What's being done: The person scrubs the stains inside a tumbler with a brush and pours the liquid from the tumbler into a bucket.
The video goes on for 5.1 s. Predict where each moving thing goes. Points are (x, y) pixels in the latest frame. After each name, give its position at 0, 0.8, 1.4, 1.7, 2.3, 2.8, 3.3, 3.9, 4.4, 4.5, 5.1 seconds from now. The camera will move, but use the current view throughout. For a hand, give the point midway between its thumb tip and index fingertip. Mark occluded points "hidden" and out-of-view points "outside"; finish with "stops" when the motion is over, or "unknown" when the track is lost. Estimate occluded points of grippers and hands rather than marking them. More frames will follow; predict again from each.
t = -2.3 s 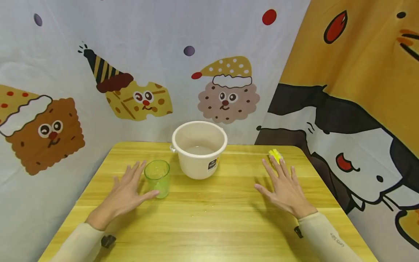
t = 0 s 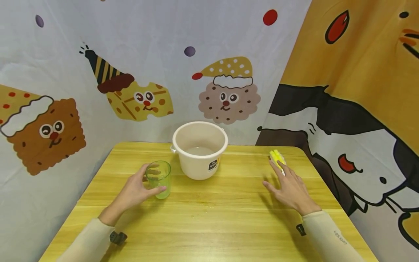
green translucent tumbler: (160, 180) (166, 181) (176, 184) (181, 187) (197, 191) (202, 193) stops
yellow sponge brush with teal handle: (278, 159) (278, 159) (278, 159) (278, 159) (278, 159) (271, 174) (275, 173) (276, 174) (275, 172) stops
left hand: (162, 177) (169, 179) (179, 183) (185, 185) (200, 188) (205, 190) stops
right hand: (268, 171) (275, 172) (280, 174) (282, 175) (285, 176) (288, 181) (289, 181) (285, 185) (288, 182) (289, 181) (288, 178)

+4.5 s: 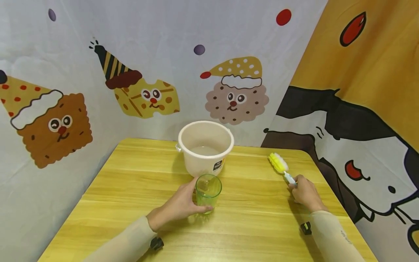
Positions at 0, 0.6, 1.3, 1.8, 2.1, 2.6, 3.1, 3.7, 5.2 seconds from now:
yellow sponge brush with teal handle: (291, 180) (290, 178) (287, 176) (284, 175) (279, 173) (270, 170) (263, 171) (256, 182) (236, 178)
right hand: (294, 185) (293, 181) (290, 178) (284, 175) (281, 173) (275, 173) (269, 175) (261, 184) (236, 166)

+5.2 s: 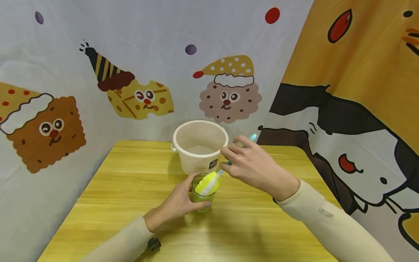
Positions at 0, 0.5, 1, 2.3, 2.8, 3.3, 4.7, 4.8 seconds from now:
yellow sponge brush with teal handle: (222, 171) (211, 172) (207, 181) (206, 186) (206, 185) (207, 183) (213, 172) (213, 172)
right hand: (230, 163) (217, 168) (211, 174) (210, 180) (210, 178) (211, 176) (220, 165) (219, 164)

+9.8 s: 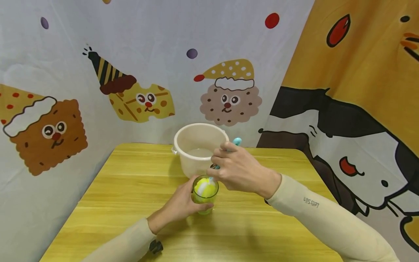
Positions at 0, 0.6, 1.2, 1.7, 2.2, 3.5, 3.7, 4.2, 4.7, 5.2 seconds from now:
yellow sponge brush with teal handle: (212, 178) (210, 177) (208, 176) (207, 176) (208, 176) (210, 180) (210, 180) (209, 183) (208, 185) (206, 186)

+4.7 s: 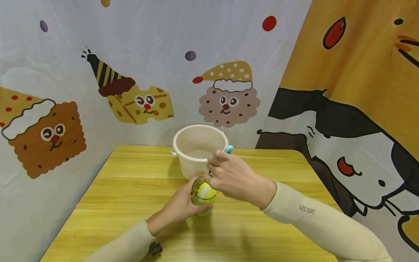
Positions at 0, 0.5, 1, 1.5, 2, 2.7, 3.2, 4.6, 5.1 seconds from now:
right hand: (218, 175) (215, 175) (212, 177) (211, 177) (210, 173) (211, 169) (215, 169) (218, 175) (218, 177)

